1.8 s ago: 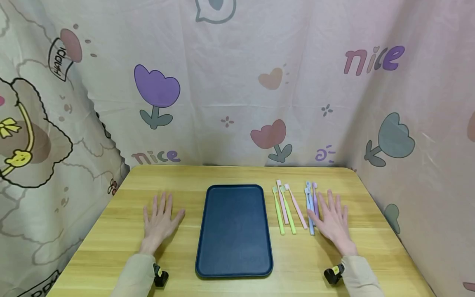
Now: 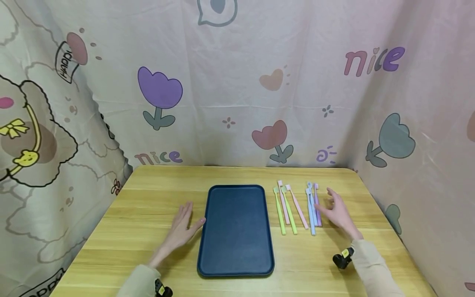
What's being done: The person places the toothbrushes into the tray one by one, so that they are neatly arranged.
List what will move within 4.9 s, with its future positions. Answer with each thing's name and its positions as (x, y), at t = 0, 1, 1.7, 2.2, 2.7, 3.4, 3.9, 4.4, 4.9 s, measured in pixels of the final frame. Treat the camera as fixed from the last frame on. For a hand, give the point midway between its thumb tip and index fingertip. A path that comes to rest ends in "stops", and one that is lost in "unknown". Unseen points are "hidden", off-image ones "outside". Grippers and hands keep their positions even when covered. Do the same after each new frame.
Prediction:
purple toothbrush: (318, 205) (318, 205) (318, 206) (317, 205) (318, 206) (319, 206) (319, 205) (318, 200) (311, 194)
left hand: (191, 212) (198, 228) stops
right hand: (320, 198) (317, 203) (315, 205) (314, 207) (315, 208) (315, 210) (316, 209) (317, 205) (307, 198)

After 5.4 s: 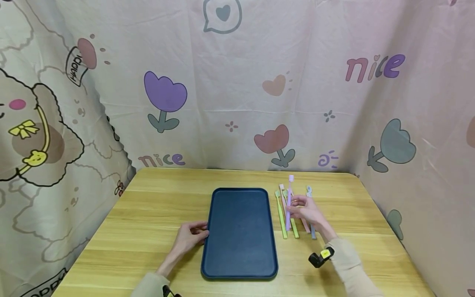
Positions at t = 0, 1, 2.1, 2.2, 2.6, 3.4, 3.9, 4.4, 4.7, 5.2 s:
purple toothbrush: (289, 203) (235, 218) (223, 221) (223, 221) (222, 221) stops
right hand: (284, 206) (229, 221) (216, 223) stops

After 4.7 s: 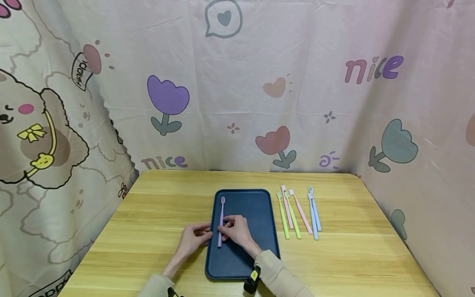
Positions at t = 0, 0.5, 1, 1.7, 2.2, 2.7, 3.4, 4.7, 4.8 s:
right hand: (214, 225) (215, 225) (221, 224) (256, 221) (287, 217) (308, 216) (317, 215) (315, 221) (315, 220)

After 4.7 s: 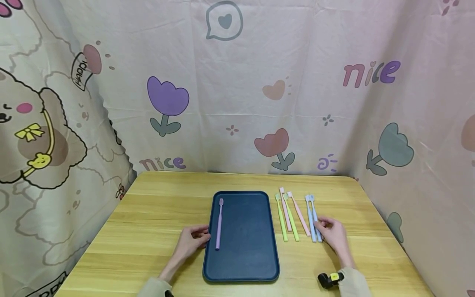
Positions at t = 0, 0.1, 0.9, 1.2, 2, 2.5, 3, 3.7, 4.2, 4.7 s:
light blue toothbrush: (315, 218) (315, 218) (316, 220) (317, 219) (319, 215) (307, 213) (292, 214) (267, 219) (255, 218) (245, 220)
right hand: (313, 223) (313, 222) (313, 224) (314, 225) (315, 220) (304, 218) (287, 218) (261, 222) (248, 222) (238, 224)

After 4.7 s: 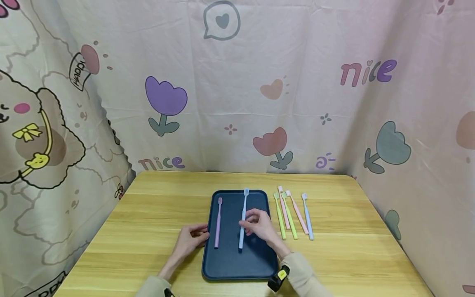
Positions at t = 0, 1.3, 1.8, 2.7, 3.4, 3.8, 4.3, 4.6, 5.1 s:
light blue toothbrush: (243, 219) (228, 220) (226, 222) stops
right hand: (236, 222) (221, 223) (219, 224) stops

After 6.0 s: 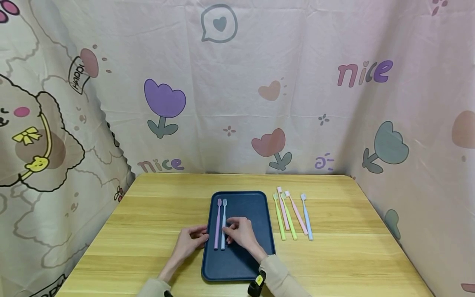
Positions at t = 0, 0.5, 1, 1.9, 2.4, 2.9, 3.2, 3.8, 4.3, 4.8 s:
right hand: (219, 226) (228, 223) (244, 219) (287, 214) (303, 214) (306, 215) (305, 217) stops

